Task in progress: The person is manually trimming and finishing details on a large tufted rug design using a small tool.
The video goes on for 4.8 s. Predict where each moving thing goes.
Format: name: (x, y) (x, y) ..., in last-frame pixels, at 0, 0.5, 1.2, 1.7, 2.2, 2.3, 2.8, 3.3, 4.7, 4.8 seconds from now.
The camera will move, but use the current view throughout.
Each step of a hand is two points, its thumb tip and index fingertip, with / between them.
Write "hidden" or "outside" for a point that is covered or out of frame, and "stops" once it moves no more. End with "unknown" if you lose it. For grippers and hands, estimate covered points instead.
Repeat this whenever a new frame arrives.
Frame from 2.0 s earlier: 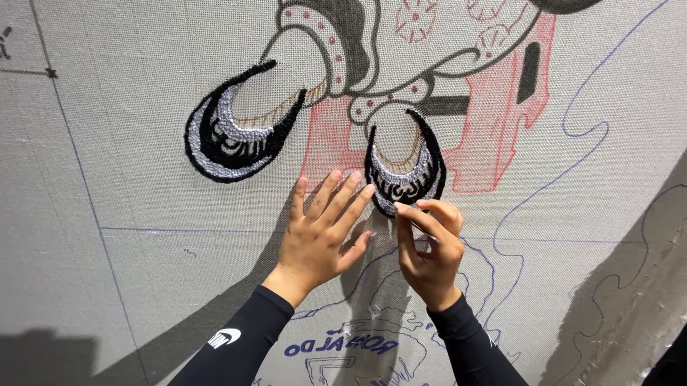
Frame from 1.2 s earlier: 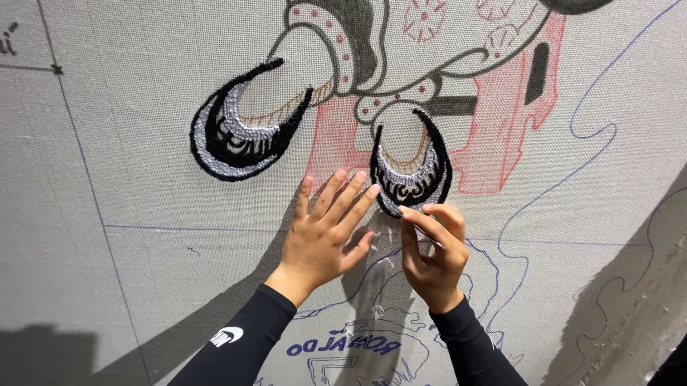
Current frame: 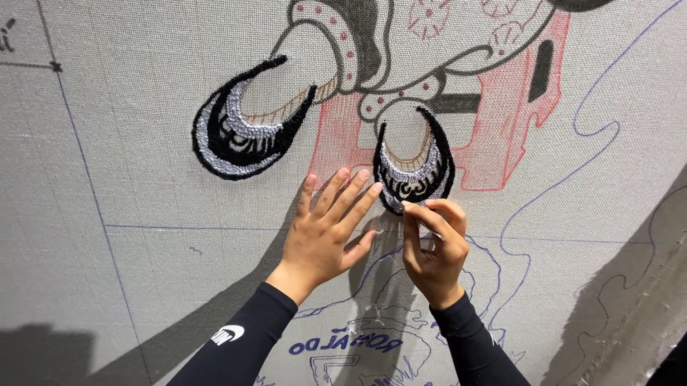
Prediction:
metal tweezers: (421, 222) (427, 226) (426, 225) (427, 228) (425, 225) (424, 223) (424, 221) (422, 220) (480, 263) (482, 265)
left hand: (374, 233)/(379, 186) (374, 233)/(379, 186) (374, 234)/(379, 186) (374, 234)/(379, 186) (375, 234)/(381, 187) (374, 235)/(380, 187) (373, 235)/(378, 187) (372, 234)/(379, 189) (395, 289)/(399, 286) (406, 299)/(404, 292)
right hand: (407, 216)/(408, 205) (410, 219)/(411, 208) (410, 218)/(411, 208) (412, 223)/(411, 215) (407, 217)/(408, 208) (404, 217)/(407, 206) (405, 215)/(407, 203) (403, 215)/(405, 204) (463, 262)/(465, 252) (464, 263)/(469, 254)

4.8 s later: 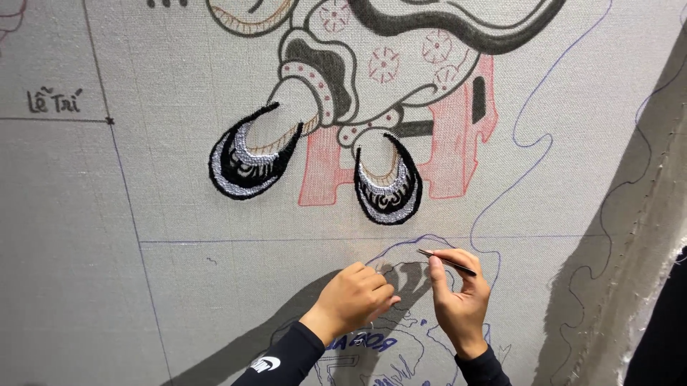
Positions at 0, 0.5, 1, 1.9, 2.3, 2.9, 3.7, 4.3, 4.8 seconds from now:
metal tweezers: (447, 263) (455, 268) (455, 269) (425, 276) (409, 286) (415, 307) (413, 305) (426, 278) (439, 203)
left hand: (387, 298)/(385, 292) (378, 299)/(384, 293) (390, 290)/(385, 269) (400, 293)/(399, 285) (389, 305)/(386, 299) (397, 325)/(397, 315) (399, 326)/(395, 318) (399, 288)/(400, 277) (396, 202)/(390, 167)
right hand: (432, 262)/(435, 254) (440, 268)/(443, 260) (440, 270)/(442, 261) (417, 286)/(414, 277) (404, 297)/(400, 287) (406, 321)/(403, 312) (405, 319)/(401, 311) (412, 292)/(412, 278) (418, 206)/(423, 194)

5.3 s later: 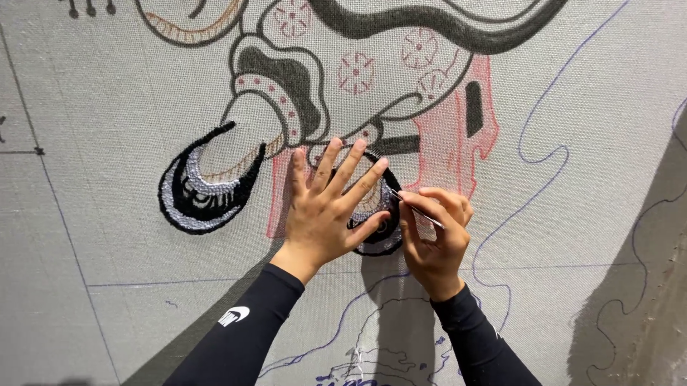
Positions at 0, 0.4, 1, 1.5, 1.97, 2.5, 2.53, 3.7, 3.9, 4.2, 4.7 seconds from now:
metal tweezers: (418, 209) (411, 208) (418, 213) (423, 222) (416, 214) (415, 214) (415, 214) (424, 222) stops
left hand: (387, 213)/(385, 161) (384, 211)/(385, 165) (385, 210)/(389, 167) (384, 216)/(389, 191) stops
right hand: (401, 207)/(406, 194) (397, 206)/(400, 195) (402, 209)/(406, 202) (409, 214)/(414, 214) (403, 211)/(406, 206) (401, 207)/(404, 204) (402, 208)/(404, 205) (409, 215)/(412, 212) (407, 215)/(414, 212) (404, 215)/(407, 211) (405, 214)/(407, 208)

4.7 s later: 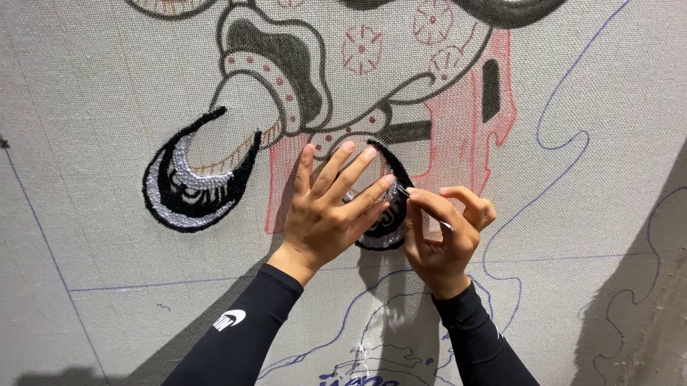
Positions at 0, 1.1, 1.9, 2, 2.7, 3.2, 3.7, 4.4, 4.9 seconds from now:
metal tweezers: (426, 209) (426, 207) (436, 209) (442, 211) (437, 213) (445, 228) (456, 230) (433, 249) (422, 267)
left hand: (387, 205)/(391, 177) (388, 205)/(391, 178) (388, 207)/(391, 179) (389, 207)/(392, 179) (388, 205)/(391, 178) (401, 236)/(380, 165) (392, 243)/(388, 234) (406, 271)/(396, 248) (401, 287)/(395, 263)
right hand: (409, 204)/(411, 197) (410, 203)/(412, 197) (418, 204)/(423, 202) (423, 204)/(429, 203) (415, 205)/(420, 200) (426, 220)/(427, 214) (429, 233)/(431, 224) (415, 257)/(417, 243) (404, 281)/(403, 266)

